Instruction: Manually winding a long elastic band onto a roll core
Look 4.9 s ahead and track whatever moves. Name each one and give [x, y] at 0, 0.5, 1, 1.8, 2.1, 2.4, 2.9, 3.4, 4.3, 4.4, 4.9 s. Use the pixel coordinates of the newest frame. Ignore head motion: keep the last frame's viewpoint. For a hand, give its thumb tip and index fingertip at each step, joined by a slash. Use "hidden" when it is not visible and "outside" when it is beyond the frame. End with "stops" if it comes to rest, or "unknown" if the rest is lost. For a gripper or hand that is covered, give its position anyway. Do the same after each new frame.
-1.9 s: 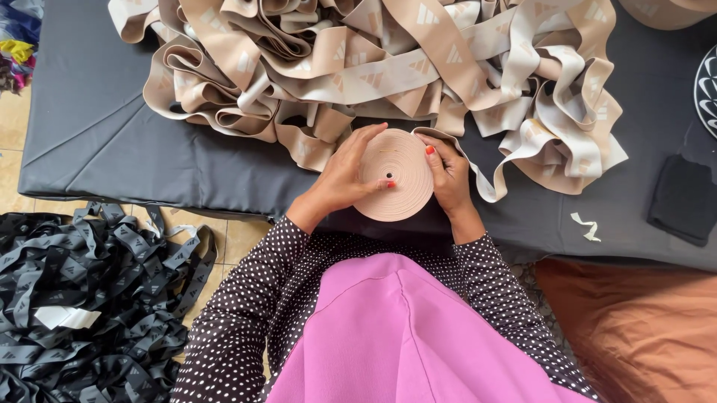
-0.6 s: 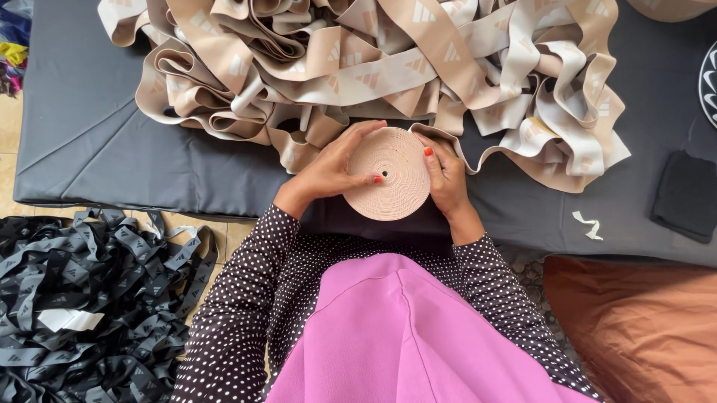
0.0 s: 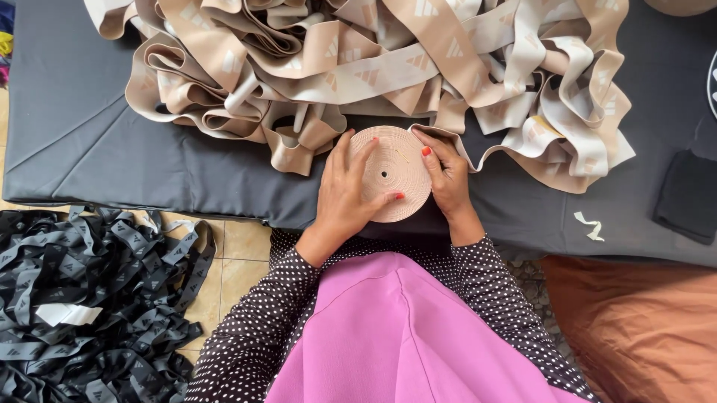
loose beige and white elastic band: [476, 167] [475, 152] [474, 149] [474, 140] [473, 140] [474, 139] [477, 139] stops
left hand: [400, 196]/[376, 138] [380, 204]/[391, 141] [397, 186]/[364, 130] [394, 200]/[392, 121] [404, 198]/[371, 132] [405, 200]/[383, 136] [398, 207]/[398, 145] [393, 209]/[402, 154] [416, 230]/[420, 160] [413, 233]/[420, 163] [422, 213]/[417, 151]

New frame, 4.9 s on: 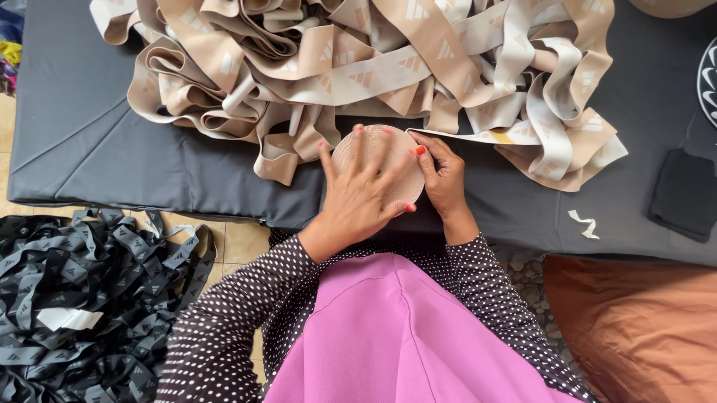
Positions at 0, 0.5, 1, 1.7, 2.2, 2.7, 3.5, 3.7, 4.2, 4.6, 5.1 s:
beige elastic band roll: [378, 171] [378, 170] [376, 170] [373, 169] [373, 169] [372, 171] [372, 171] [368, 171] [366, 169] stops
loose beige and white elastic band: [473, 137] [471, 137] [469, 137] [466, 138] [467, 138] [462, 138] [461, 139] [459, 138] [461, 141] [463, 141] [557, 150]
left hand: [415, 210]/[410, 150] [412, 212]/[410, 146] [397, 223]/[412, 155] [408, 211]/[413, 147] [423, 208]/[403, 133] [401, 223]/[414, 149] [407, 211]/[414, 145] [392, 223]/[415, 150] [415, 202]/[412, 146] [409, 199]/[407, 149] [403, 208]/[409, 159]
right hand: [417, 148]/[410, 134] [421, 147]/[412, 135] [420, 147]/[411, 136] [417, 148]/[411, 136] [415, 149]/[411, 136] [416, 150]/[410, 137] [414, 152]/[410, 139] [410, 154]/[407, 141] [414, 153]/[407, 145] [426, 167]/[435, 151] [642, 133]/[660, 127]

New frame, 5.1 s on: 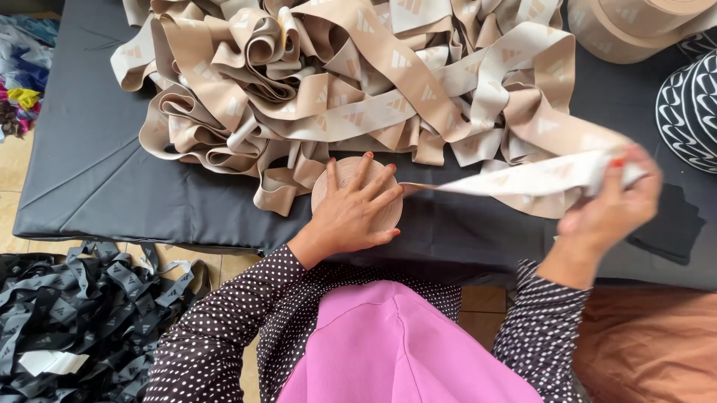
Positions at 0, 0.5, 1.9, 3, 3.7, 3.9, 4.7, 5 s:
loose beige and white elastic band: [538, 177] [480, 181] [460, 179] [451, 174] [448, 165] [450, 163] [444, 142] [444, 143]
left hand: [398, 234]/[402, 188] [396, 238]/[404, 191] [408, 242]/[387, 170] [411, 247]/[398, 175] [393, 248]/[402, 191] [402, 251]/[401, 179] [398, 256]/[409, 188] [410, 247]/[383, 174]
right hand: [611, 160]/[625, 154] [526, 144]/[534, 139] [410, 194]/[407, 175] [410, 194]/[405, 170] [405, 199]/[401, 173] [403, 201]/[401, 174] [406, 196]/[401, 173] [408, 197]/[404, 173]

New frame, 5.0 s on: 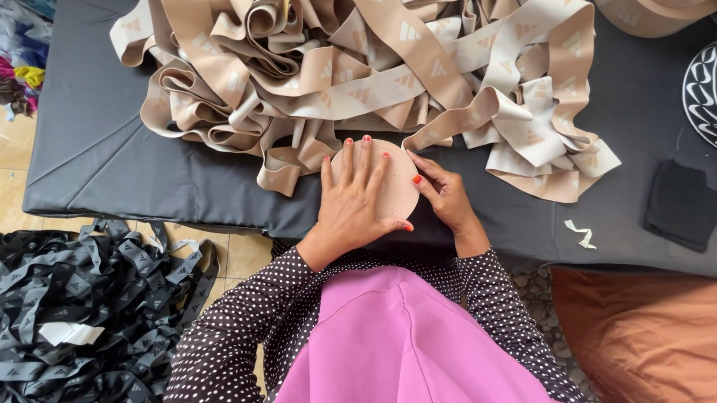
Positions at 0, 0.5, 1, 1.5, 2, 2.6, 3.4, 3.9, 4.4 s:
loose beige and white elastic band: [451, 123] [450, 130] [454, 131] [454, 128] [458, 128] [458, 129] [471, 131] [473, 133] [479, 145]
left hand: [413, 230]/[387, 154] [401, 240]/[405, 164] [416, 237]/[408, 162] [404, 236]/[412, 168] [409, 235]/[403, 153] [409, 233]/[406, 160] [422, 235]/[410, 164] [405, 232]/[413, 171] [396, 231]/[411, 170]
right hand: [412, 179]/[409, 154] [419, 172]/[413, 151] [420, 172]/[414, 151] [420, 170]/[414, 150] [420, 170]/[414, 151] [422, 168]/[415, 151] [420, 168]/[414, 147] [420, 163]/[416, 150] [415, 151]/[410, 141]

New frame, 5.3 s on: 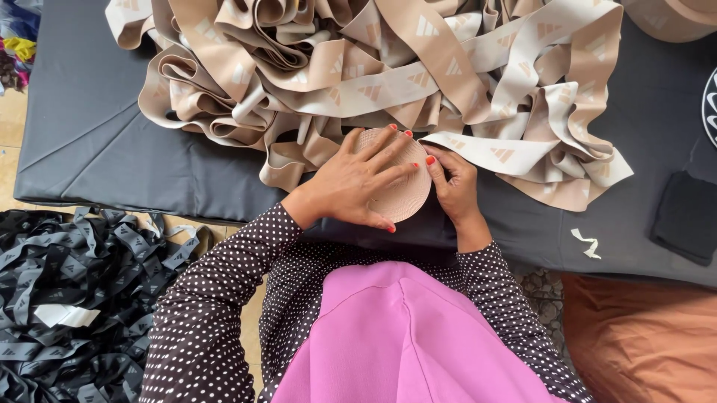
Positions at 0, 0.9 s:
loose beige and white elastic band: [488, 152] [492, 135]
left hand: [393, 235]/[416, 165] [410, 230]/[420, 171]

